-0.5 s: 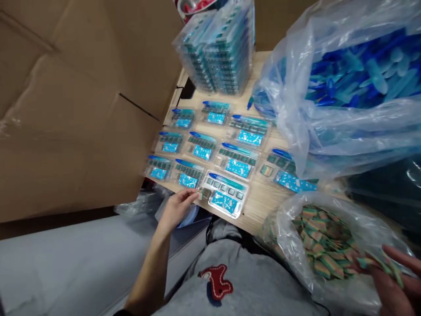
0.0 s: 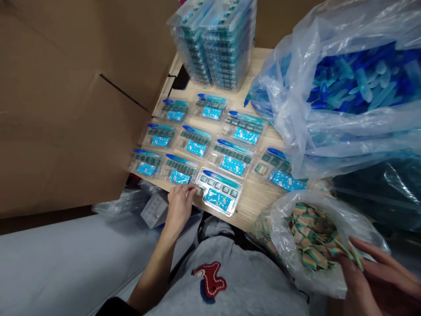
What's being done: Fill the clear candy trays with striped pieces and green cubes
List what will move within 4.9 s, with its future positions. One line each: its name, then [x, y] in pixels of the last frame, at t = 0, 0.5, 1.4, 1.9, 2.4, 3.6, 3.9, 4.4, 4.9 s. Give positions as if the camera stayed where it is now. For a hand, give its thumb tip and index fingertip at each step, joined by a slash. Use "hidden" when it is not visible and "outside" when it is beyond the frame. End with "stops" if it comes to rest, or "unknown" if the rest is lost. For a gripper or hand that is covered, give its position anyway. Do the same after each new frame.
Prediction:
stack of tan and green striped pieces: [347, 252] [359, 262] [393, 291] [387, 285] outside outside [400, 298] [401, 304] [392, 302]
left hand: [194, 189]/[196, 189] [196, 190]/[196, 189] [357, 278]/[366, 275] [352, 266]/[363, 271] [316, 241]/[324, 243] [334, 236]/[332, 240] [367, 264]/[378, 276] [346, 266]/[390, 280] [371, 303]/[408, 307]

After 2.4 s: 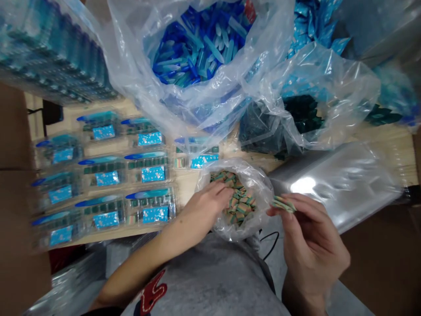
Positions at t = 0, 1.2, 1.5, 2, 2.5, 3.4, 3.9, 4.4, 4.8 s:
stack of tan and green striped pieces: [283, 205] [271, 211] [237, 214] [242, 217] [238, 220] [203, 214] [117, 178] [126, 178] [132, 177]
left hand: [227, 195]/[235, 192] [227, 186]/[229, 189] [227, 200]/[233, 205] [223, 209]/[235, 204] [230, 230]/[242, 217] [194, 219]/[203, 215] [118, 176]/[121, 180] [122, 176]/[126, 172] [185, 188]/[190, 188]
right hand: [280, 209]/[285, 200] [270, 216]/[277, 210] [240, 218]/[247, 208] [244, 221]/[251, 217] [244, 224]/[242, 215] [204, 221]/[203, 215] unknown

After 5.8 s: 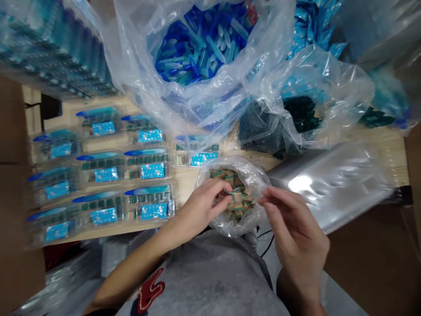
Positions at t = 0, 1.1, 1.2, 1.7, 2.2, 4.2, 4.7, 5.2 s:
stack of tan and green striped pieces: [232, 197] [248, 198] [246, 199] [237, 202] [269, 193] hidden [124, 135] [130, 138]
left hand: [230, 195]/[232, 195] [225, 196]/[231, 187] [231, 205]/[235, 195] [226, 203]/[232, 202] [226, 205]/[228, 205] [131, 157]/[132, 157] [123, 135]/[121, 135] [134, 131]/[120, 138]
right hand: [263, 204]/[266, 188] [247, 202]/[252, 190] [245, 205]/[251, 193] [234, 212]/[239, 200] [264, 196]/[268, 191] unknown

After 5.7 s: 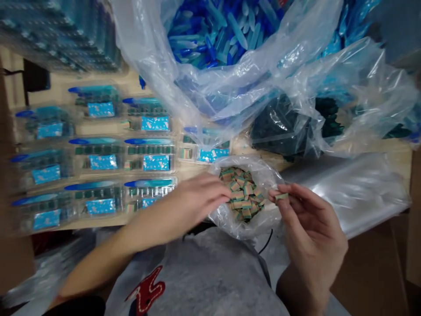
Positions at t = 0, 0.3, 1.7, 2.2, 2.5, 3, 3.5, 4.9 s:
stack of tan and green striped pieces: [281, 197] [317, 216] [294, 214] [310, 206] [318, 204] [314, 217] hidden [211, 217]
left hand: [224, 189]/[229, 193] [246, 194]/[247, 187] [251, 203]/[248, 206] [242, 204]/[240, 205] [238, 201]/[241, 202] [247, 188]/[244, 188] [252, 198]/[245, 199] [237, 209]/[245, 200]
right hand: [280, 202]/[297, 187] [293, 213]/[320, 200] [264, 208]/[270, 205] [281, 204]/[297, 200] [284, 204]/[301, 197] [268, 216]/[285, 210] [258, 214]/[276, 210] [239, 209]/[247, 202]

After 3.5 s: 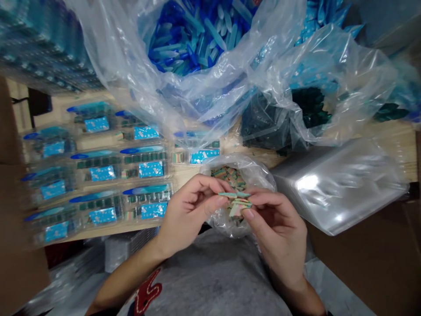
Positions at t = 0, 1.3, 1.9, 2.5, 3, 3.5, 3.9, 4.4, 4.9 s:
stack of tan and green striped pieces: [239, 204] [174, 212] [51, 131] [81, 124] [77, 125] [65, 129] stops
left hand: [229, 193]/[223, 196] [218, 206]/[224, 197] [57, 131]/[50, 136] [75, 121]/[71, 127] [72, 122]/[76, 127] [250, 191]/[254, 188] [251, 201]/[255, 185] [251, 203]/[255, 190] [247, 196]/[247, 194]
right hand: [240, 209]/[251, 203] [223, 206]/[227, 199] unknown

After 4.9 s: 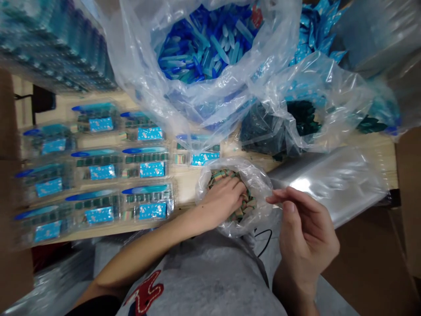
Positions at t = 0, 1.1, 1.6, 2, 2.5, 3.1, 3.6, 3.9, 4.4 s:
stack of tan and green striped pieces: hidden [228, 195] [234, 197] [238, 197] [235, 203] [236, 201] [235, 197] [235, 198] [238, 200]
left hand: [245, 198]/[245, 196] [230, 199]/[231, 201] [226, 195]/[228, 194] [228, 194]/[227, 192] [231, 198]/[235, 196] [229, 192]/[235, 191] [230, 197]/[230, 192] [227, 196]/[228, 196] [228, 198]/[236, 199]
right hand: [283, 201]/[288, 190] [262, 203]/[263, 188] [241, 208]/[244, 194] [252, 207]/[257, 201] [241, 218]/[235, 217] [244, 212]/[246, 212] [244, 202]/[241, 195] [246, 208]/[238, 205] [242, 207]/[241, 198]

